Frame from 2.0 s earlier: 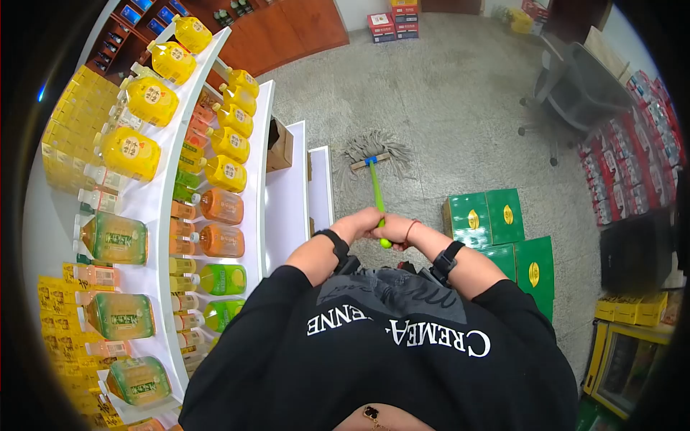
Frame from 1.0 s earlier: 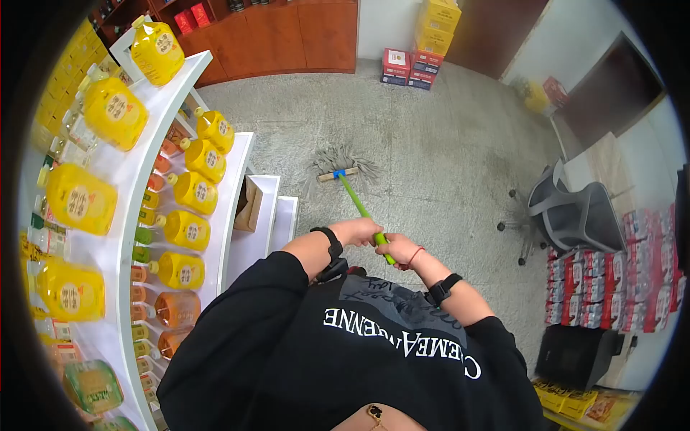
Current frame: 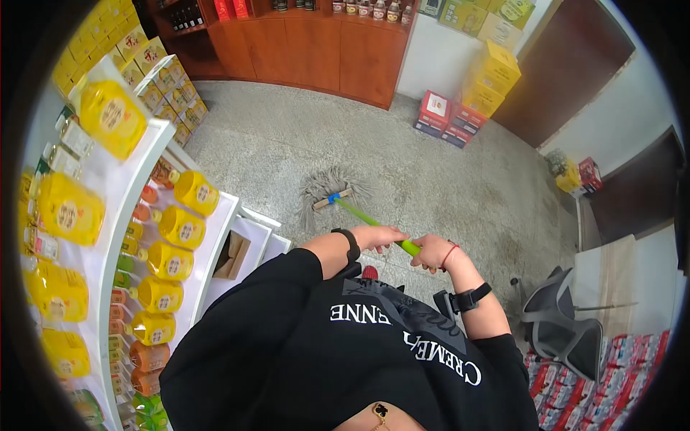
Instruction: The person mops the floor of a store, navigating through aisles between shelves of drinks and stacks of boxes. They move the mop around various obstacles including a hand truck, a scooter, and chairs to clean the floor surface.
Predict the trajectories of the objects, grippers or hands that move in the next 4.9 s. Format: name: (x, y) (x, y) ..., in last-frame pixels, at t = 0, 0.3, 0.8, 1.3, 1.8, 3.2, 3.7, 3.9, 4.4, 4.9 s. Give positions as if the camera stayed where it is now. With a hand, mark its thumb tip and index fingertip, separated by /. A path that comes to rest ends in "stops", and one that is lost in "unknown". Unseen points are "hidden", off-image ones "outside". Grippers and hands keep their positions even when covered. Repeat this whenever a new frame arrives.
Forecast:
string mop with green handle: (354, 210) (360, 170) (314, 135) (272, 105) (262, 87) (224, 61) (204, 67) (196, 70) (170, 85) (155, 105)
left hand: (409, 236)/(403, 241) (409, 189)/(403, 198) (362, 147)/(360, 155) (322, 102)/(318, 114) (305, 81)/(303, 91) (251, 46)/(251, 53) (229, 47)/(229, 53) (217, 49)/(218, 56) (185, 69)/(188, 74) (168, 92)/(170, 98)
right hand: (413, 263)/(413, 254) (420, 207)/(421, 205) (377, 149)/(372, 148) (332, 93)/(325, 94) (312, 70)/(305, 70) (256, 31)/(253, 36) (232, 33)/(228, 37) (221, 37)/(217, 40) (189, 54)/(186, 58) (170, 75)/(167, 80)

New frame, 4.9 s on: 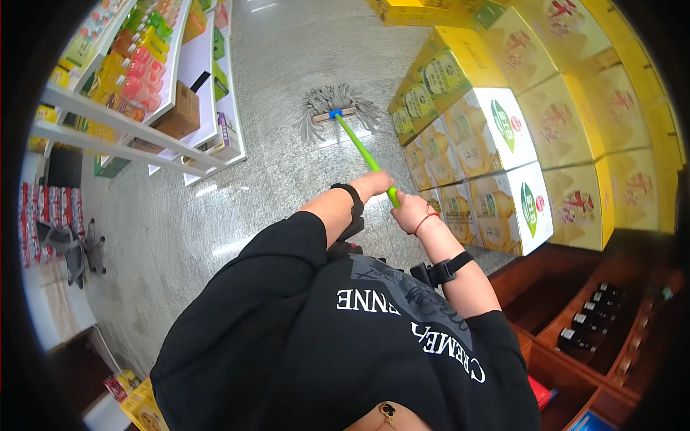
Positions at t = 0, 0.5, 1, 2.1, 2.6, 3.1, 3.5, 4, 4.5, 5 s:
string mop with green handle: (351, 135) (308, 78) (280, 39) outside outside outside outside outside outside outside
left hand: (393, 181)/(386, 179) (360, 108)/(350, 100) (326, 57)/(318, 68) outside/(350, 3) outside outside outside outside outside outside
right hand: (395, 210)/(399, 196) (358, 118)/(363, 111) (326, 58)/(328, 52) outside outside outside outside outside outside outside

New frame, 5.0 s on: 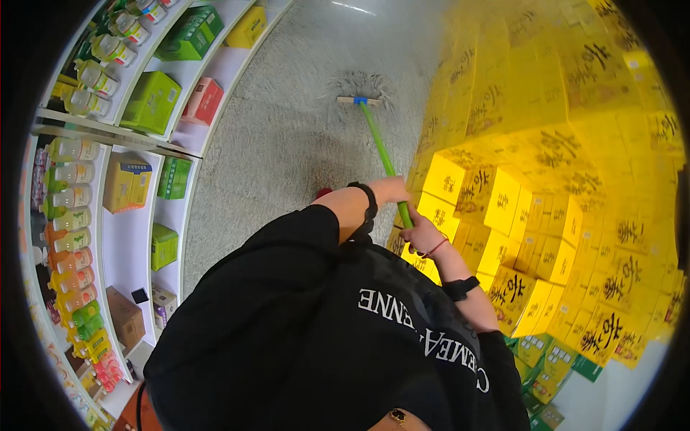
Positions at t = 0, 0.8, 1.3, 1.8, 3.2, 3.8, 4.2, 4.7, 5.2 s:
string mop with green handle: (374, 130) (307, 51) (310, 6) outside outside outside outside outside outside
left hand: (410, 198)/(403, 195) (353, 94)/(346, 96) (350, 39)/(341, 47) (369, 14)/(358, 23) outside outside outside outside outside
right hand: (404, 235)/(408, 203) (351, 112)/(351, 89) (354, 31)/(351, 23) (378, 8)/(374, 6) outside outside outside outside outside

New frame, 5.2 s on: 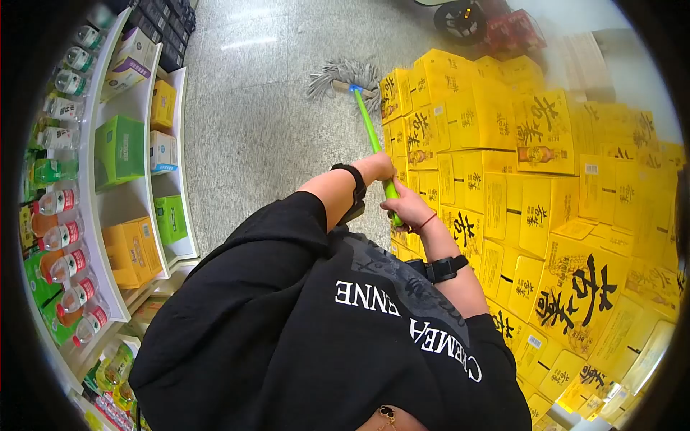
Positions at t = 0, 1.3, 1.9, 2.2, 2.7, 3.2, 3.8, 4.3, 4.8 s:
string mop with green handle: (367, 119) (416, 19) outside outside outside outside outside outside outside
left hand: (394, 171)/(388, 171) (438, 64)/(428, 67) (432, 11)/(423, 13) outside outside outside outside outside outside
right hand: (384, 204)/(389, 179) (445, 62)/(441, 51) (435, 3)/(431, 1) outside outside outside outside outside outside

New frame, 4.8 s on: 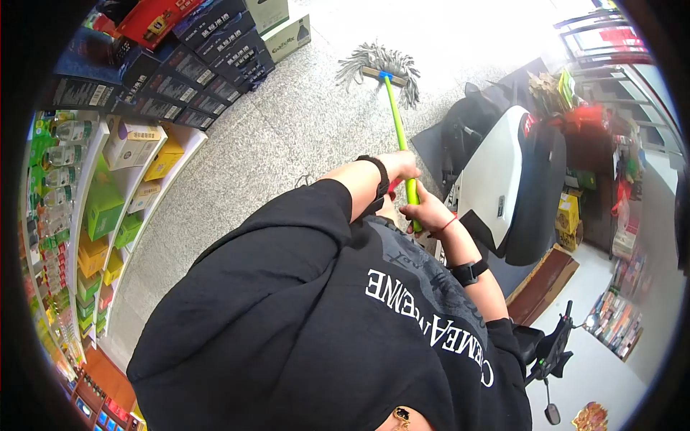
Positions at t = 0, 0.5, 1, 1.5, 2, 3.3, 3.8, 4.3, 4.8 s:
string mop with green handle: (395, 109) (413, 34) outside outside outside outside outside outside hidden
left hand: (418, 175)/(406, 171) (445, 88)/(435, 90) (450, 47)/(440, 49) (439, 3)/(430, 6) outside outside outside outside unknown
right hand: (404, 210)/(411, 184) (446, 107)/(445, 87) (463, 52)/(456, 38) outside outside outside outside unknown

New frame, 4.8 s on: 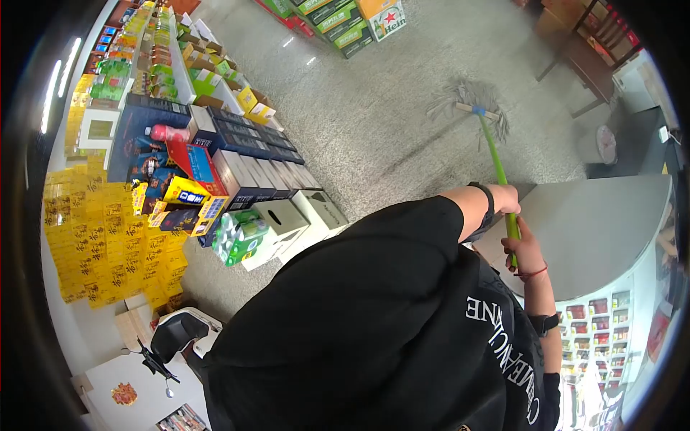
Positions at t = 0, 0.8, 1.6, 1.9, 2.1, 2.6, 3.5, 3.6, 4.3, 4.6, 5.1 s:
string mop with green handle: (491, 141) (505, 76) (473, 1) outside outside outside outside outside outside outside outside
left hand: (516, 212)/(506, 211) (542, 139)/(534, 141) (525, 39)/(520, 43) (528, 20)/(524, 24) (533, 8)/(528, 11) outside outside outside outside outside outside
right hand: (506, 242)/(516, 217) (548, 148)/(541, 131) (529, 34)/(521, 29) (535, 17)/(527, 12) (540, 2)/outside outside outside outside outside outside outside

